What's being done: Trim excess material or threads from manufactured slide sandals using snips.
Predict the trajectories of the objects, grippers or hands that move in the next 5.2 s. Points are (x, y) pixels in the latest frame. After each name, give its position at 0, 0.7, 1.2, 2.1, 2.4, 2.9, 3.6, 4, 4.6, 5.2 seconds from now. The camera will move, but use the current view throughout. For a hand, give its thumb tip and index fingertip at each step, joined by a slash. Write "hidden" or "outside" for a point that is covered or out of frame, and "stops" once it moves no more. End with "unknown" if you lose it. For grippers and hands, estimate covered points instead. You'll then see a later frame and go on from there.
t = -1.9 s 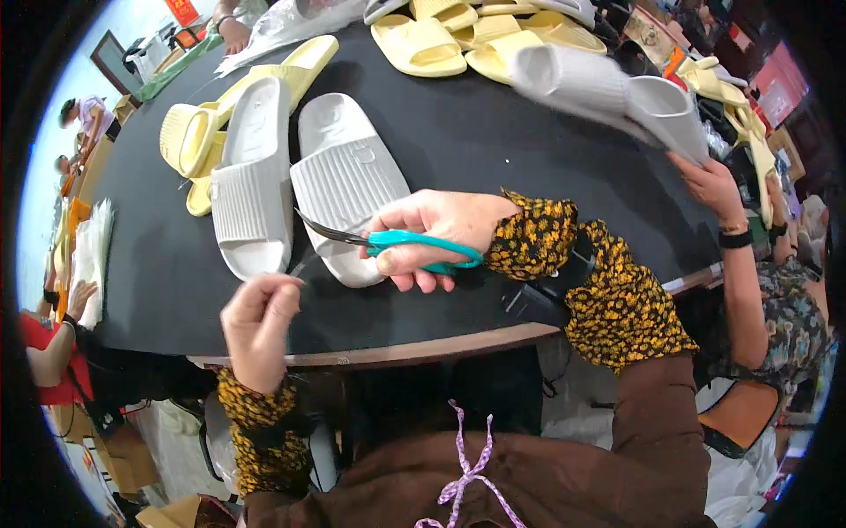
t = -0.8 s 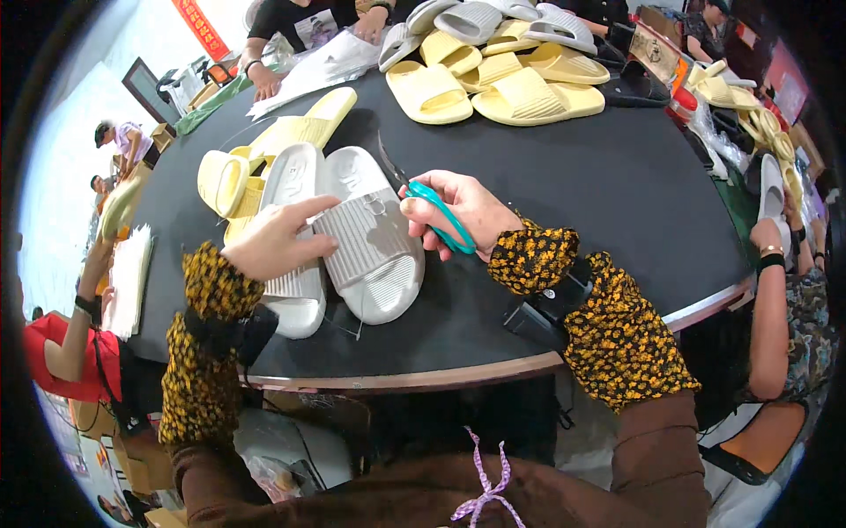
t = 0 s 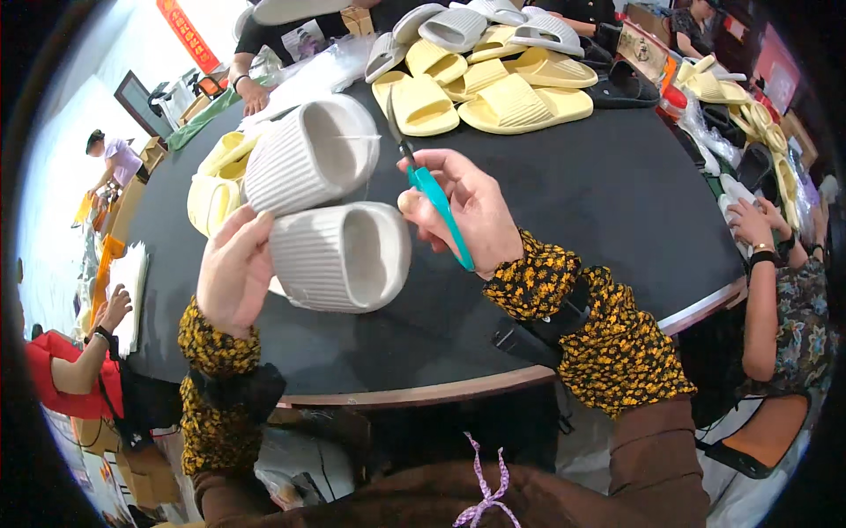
teal-handled snips: (426, 182) (426, 196) (424, 203) (432, 175) (438, 166) (438, 165) (449, 156) (449, 154) (433, 180) (433, 180)
gray ribbed slide sandal: (328, 256) (362, 168) (378, 174) (395, 193) (390, 197) (392, 198) (389, 201) (385, 187) (365, 192) (365, 195)
gray ribbed slide sandal: (304, 158) (311, 108) (319, 112) (345, 115) (349, 115) (351, 115) (351, 113) (335, 112) stops
left hand: (266, 215)/(280, 204) (293, 173)/(291, 140) (307, 184)/(302, 146) (327, 191)/(329, 151) (335, 193)/(336, 153) (333, 194)/(335, 156) (329, 194)/(332, 157) (308, 183)/(313, 150) (303, 180)/(311, 155) (310, 182)/(318, 154)
right hand: (399, 201)/(408, 167) (419, 217)/(432, 176) (417, 218)/(433, 184) (429, 189)/(447, 154) (427, 183)/(450, 146) (428, 176)/(445, 141) (427, 176)/(450, 136) (429, 175)/(452, 135) (419, 202)/(435, 158) (419, 203)/(432, 157)

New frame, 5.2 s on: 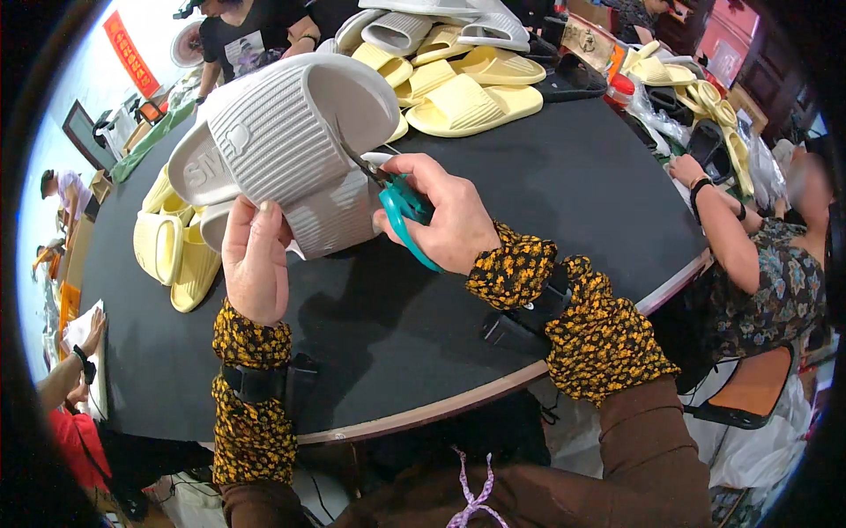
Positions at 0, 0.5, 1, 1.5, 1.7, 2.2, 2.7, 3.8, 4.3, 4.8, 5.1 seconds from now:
teal-handled snips: (391, 193) (390, 191) (396, 185) (426, 183) (427, 184) (414, 180) (451, 145) (408, 189) (424, 185) stops
gray ribbed slide sandal: (324, 218) (325, 220) (325, 220) (327, 223) (330, 229) (356, 230) (487, 129) (482, 141) stops
gray ribbed slide sandal: (280, 135) (285, 131) (286, 134) (280, 139) (286, 141) (340, 139) (448, 71) (421, 108) stops
yellow ribbed slide sandal: (157, 246) (157, 246) (157, 246) (157, 246) (157, 246) (157, 246) (157, 246) (163, 240) (240, 206) (350, 269) (324, 309)
yellow ribbed slide sandal: (196, 268) (196, 268) (196, 268) (196, 268) (196, 268) (196, 268) (196, 268) (196, 268) (234, 166) (313, 191) (328, 209)
left hand: (261, 208)/(267, 176) (265, 214)/(269, 180) (263, 214)/(269, 182) (262, 216)/(260, 187) (278, 213)/(271, 182) (317, 192)/(313, 163) (432, 101)/(432, 86) (149, 251)/(141, 243) (243, 235)/(236, 224) (332, 298)/(332, 293) (290, 310)/(288, 306)
right hand: (379, 219)/(388, 169) (373, 218)/(385, 166) (379, 209)/(390, 162) (403, 204)/(415, 158) (404, 201)/(415, 157) (398, 196)/(412, 146) (425, 157)/(449, 112) (392, 205)/(404, 165) (410, 197)/(417, 161) (403, 202)/(412, 167) (398, 201)/(408, 163)

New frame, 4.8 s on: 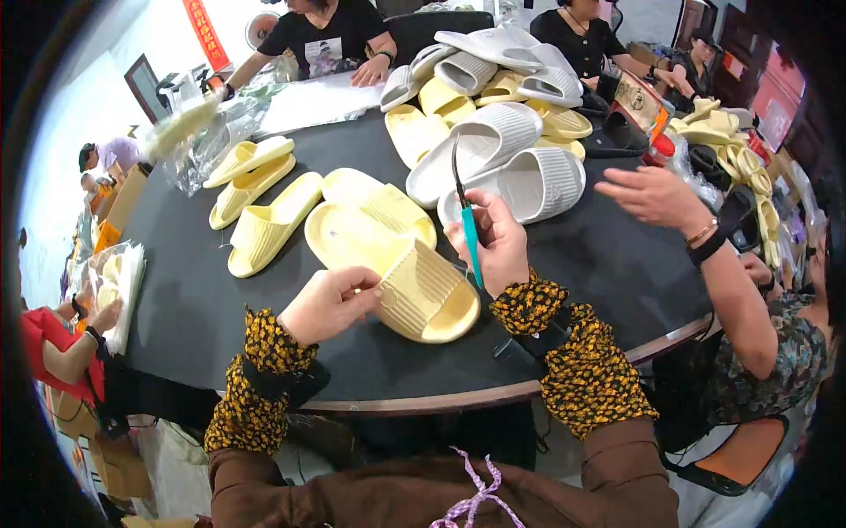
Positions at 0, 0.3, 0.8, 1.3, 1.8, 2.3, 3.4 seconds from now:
teal-handled snips: (468, 220) (465, 219) (465, 217) (460, 217) (456, 221) (457, 219) (426, 252)
yellow ribbed slide sandal: (397, 273) (367, 301) (358, 291) (361, 293) (363, 301) (363, 301) (351, 219)
yellow ribbed slide sandal: (379, 205) (388, 221) (388, 221) (388, 221) (388, 221) (385, 230) (292, 181)
left hand: (377, 293)/(377, 290) (340, 295)/(337, 292) (326, 274)/(325, 274) (334, 255)/(329, 251) (358, 252)/(345, 214) (363, 245)/(355, 226) (302, 218)/(288, 196)
right hand: (451, 228)/(463, 201) (446, 227)/(460, 197) (445, 227)/(460, 199) (445, 225)/(458, 197) (445, 230)/(458, 198) (443, 231)/(456, 200) (416, 273)/(426, 236)

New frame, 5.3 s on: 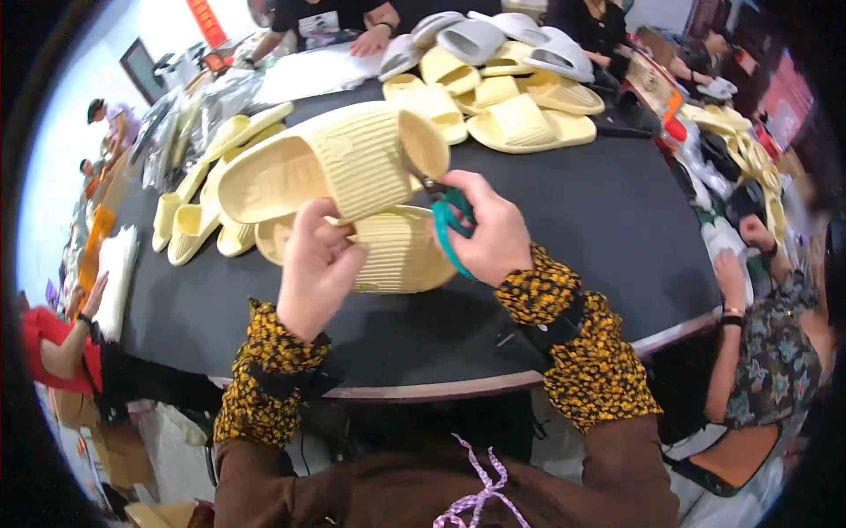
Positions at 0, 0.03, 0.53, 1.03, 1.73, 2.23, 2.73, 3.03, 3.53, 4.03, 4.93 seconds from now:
teal-handled snips: (444, 209) (444, 208) (472, 190) (425, 221) (423, 218) (444, 226) (460, 216) (471, 211) (483, 206) (487, 206) (500, 200)
yellow ribbed slide sandal: (383, 251) (384, 252) (377, 252) (371, 179) (573, 171) stops
yellow ribbed slide sandal: (337, 164) (335, 163) (331, 168) (314, 101) (532, 120) (510, 138) stops
left hand: (354, 249)/(339, 206) (360, 251)/(345, 207) (341, 242)/(329, 206) (310, 157)/(305, 126) (541, 112)/(519, 80) (270, 152)/(274, 143) (153, 317)/(157, 307) (228, 439)/(234, 441) (341, 516)/(338, 519) (325, 518)/outside (360, 526)/(369, 527)
right hand: (435, 220)/(446, 181) (438, 220)/(449, 181) (446, 198)/(463, 167) (419, 226)/(431, 199) (425, 226)/(434, 202) (438, 231)/(444, 208) (446, 225)/(455, 198) (454, 222)/(459, 194) (469, 219)/(471, 190) (471, 218)/(474, 190) (481, 210)/(486, 184)

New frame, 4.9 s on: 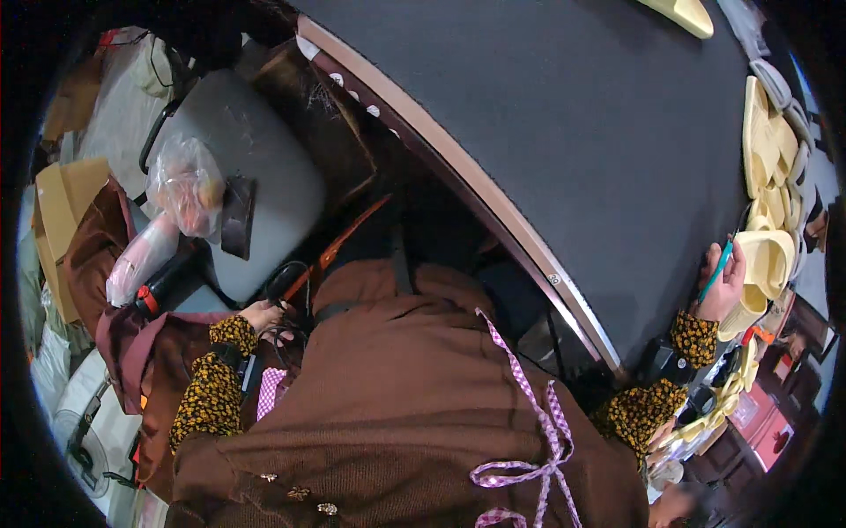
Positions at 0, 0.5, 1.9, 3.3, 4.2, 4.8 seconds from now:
left hand: (285, 308)/(289, 309) (287, 320)/(279, 333) (261, 319)/(260, 326) (250, 353)/(257, 368) (310, 354)/(310, 356) (301, 367)/(303, 359)

